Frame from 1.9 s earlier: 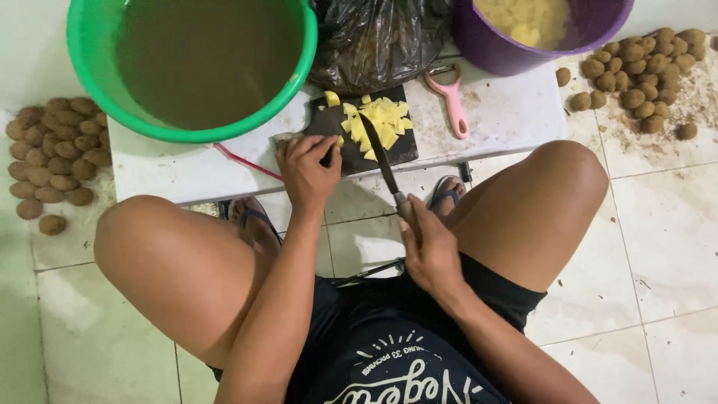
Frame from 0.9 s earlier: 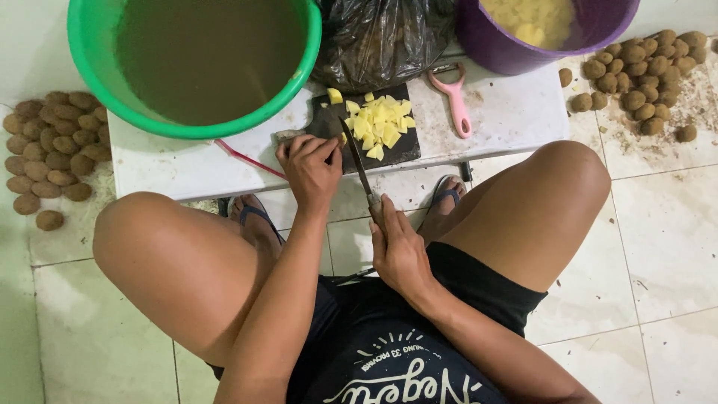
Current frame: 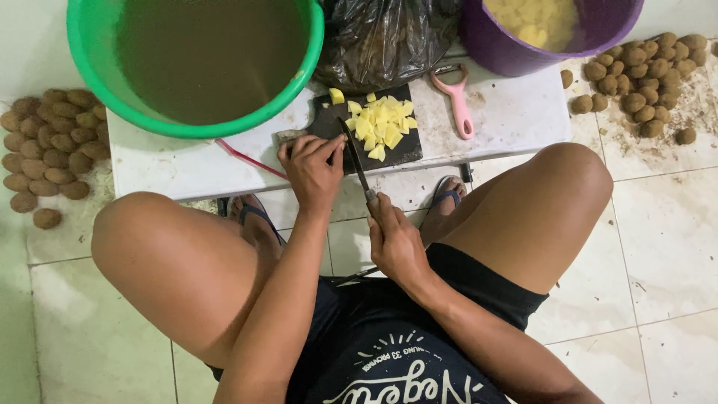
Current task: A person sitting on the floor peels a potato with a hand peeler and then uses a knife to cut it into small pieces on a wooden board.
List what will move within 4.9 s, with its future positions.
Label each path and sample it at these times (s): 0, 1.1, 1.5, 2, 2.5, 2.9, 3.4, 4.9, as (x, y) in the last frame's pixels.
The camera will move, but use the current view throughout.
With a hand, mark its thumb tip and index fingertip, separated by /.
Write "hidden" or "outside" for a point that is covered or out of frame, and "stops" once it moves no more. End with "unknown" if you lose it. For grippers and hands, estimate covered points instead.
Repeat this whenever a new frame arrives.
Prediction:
kitchen knife: (363, 182) (362, 178) (358, 172) (376, 200) (371, 194) (367, 193) (362, 185) (369, 193)
right hand: (371, 219)/(378, 189) (370, 222)/(377, 192) (368, 213)/(375, 185) (385, 243)/(394, 211) (382, 236)/(390, 204) (379, 236)/(385, 205) (372, 226)/(378, 197) (380, 235)/(387, 205)

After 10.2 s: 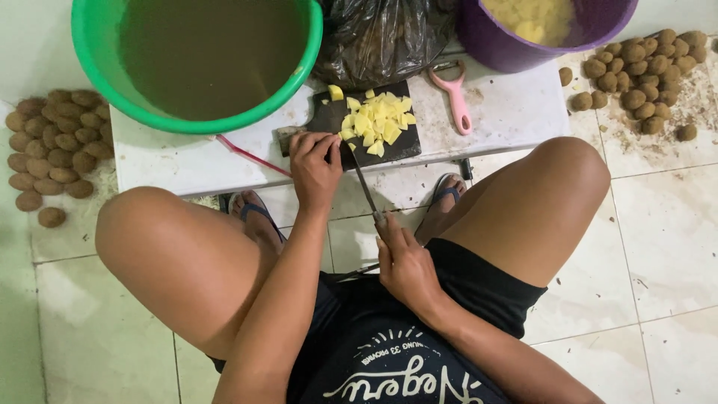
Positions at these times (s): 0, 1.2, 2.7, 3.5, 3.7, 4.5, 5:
kitchen knife: (370, 200) (362, 188) (365, 195) (361, 188) (370, 195) (414, 166) (443, 167)
left hand: (338, 138)/(337, 137) (335, 140)/(336, 137) (334, 140)/(335, 138) (334, 141)/(335, 138) (336, 139)/(336, 138) (394, 158)/(395, 139) (387, 146)/(389, 119)
right hand: (382, 242)/(386, 213) (369, 227)/(378, 200) (377, 236)/(381, 206) (372, 228)/(378, 198) (381, 238)/(388, 208) (439, 205)/(430, 182) (457, 210)/(466, 184)

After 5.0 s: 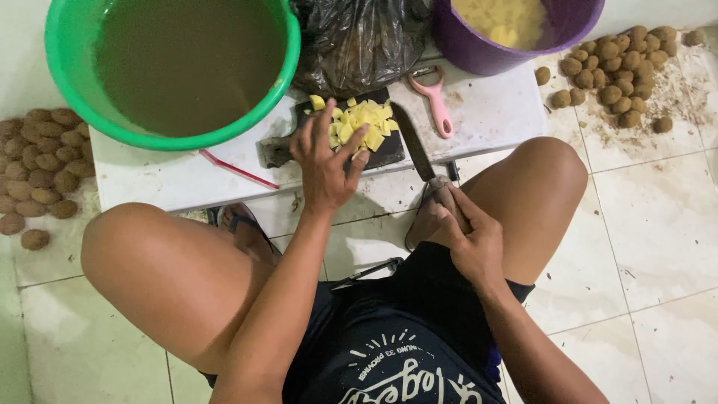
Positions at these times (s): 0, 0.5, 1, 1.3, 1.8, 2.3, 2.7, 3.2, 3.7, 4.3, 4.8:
kitchen knife: (425, 171) (406, 187) (411, 186) (389, 205) (357, 187) (352, 188) (351, 188) (351, 192) (352, 188) (342, 184) (341, 183)
peeled potato wedge: (317, 102) (317, 102) (321, 102) (314, 111) (303, 144) (315, 149) (309, 140) (314, 138) stops
left hand: (369, 152)/(371, 126) (364, 143)/(361, 121) (331, 110)/(316, 88) (319, 115)/(319, 101) (306, 153)/(299, 135) (314, 157)/(312, 148) (303, 143)/(301, 141) (317, 146)/(310, 135) (315, 145)/(318, 134) stops
right hand: (440, 212)/(448, 186) (433, 227)/(432, 208) (434, 228)/(437, 208) (410, 246)/(414, 224) (371, 224)/(377, 198) (369, 224)/(370, 200) (368, 225)/(369, 203) (367, 231)/(370, 206) (359, 223)/(368, 199) (353, 223)/(361, 197) (351, 221)/(359, 197)

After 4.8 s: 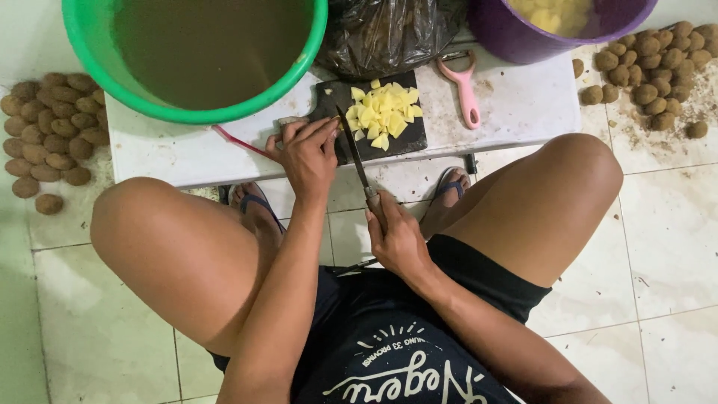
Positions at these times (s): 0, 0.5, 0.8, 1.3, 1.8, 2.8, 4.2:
kitchen knife: (360, 171) (359, 170) (373, 181) (362, 179) (357, 173) (369, 180) (355, 167)
right hand: (368, 212)/(378, 187) (365, 214)/(377, 186) (379, 220)/(392, 195) (371, 223)/(383, 196) (359, 214)/(370, 186) (378, 221)/(390, 197) (363, 206)/(371, 180)

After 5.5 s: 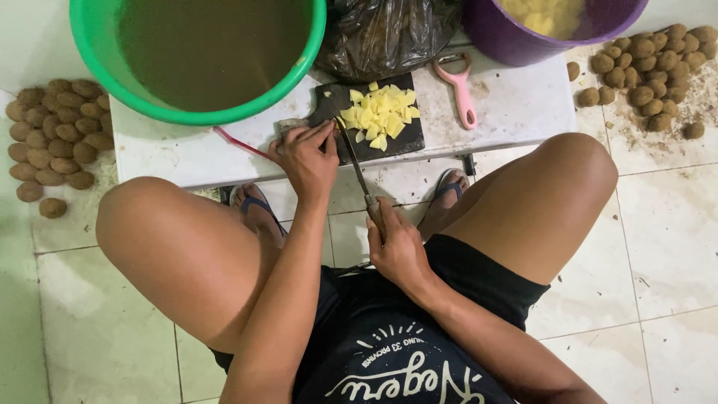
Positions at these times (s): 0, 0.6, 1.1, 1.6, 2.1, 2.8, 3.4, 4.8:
kitchen knife: (360, 177) (355, 171) (362, 178) (360, 178) (360, 178) (373, 185) (363, 181) (369, 182)

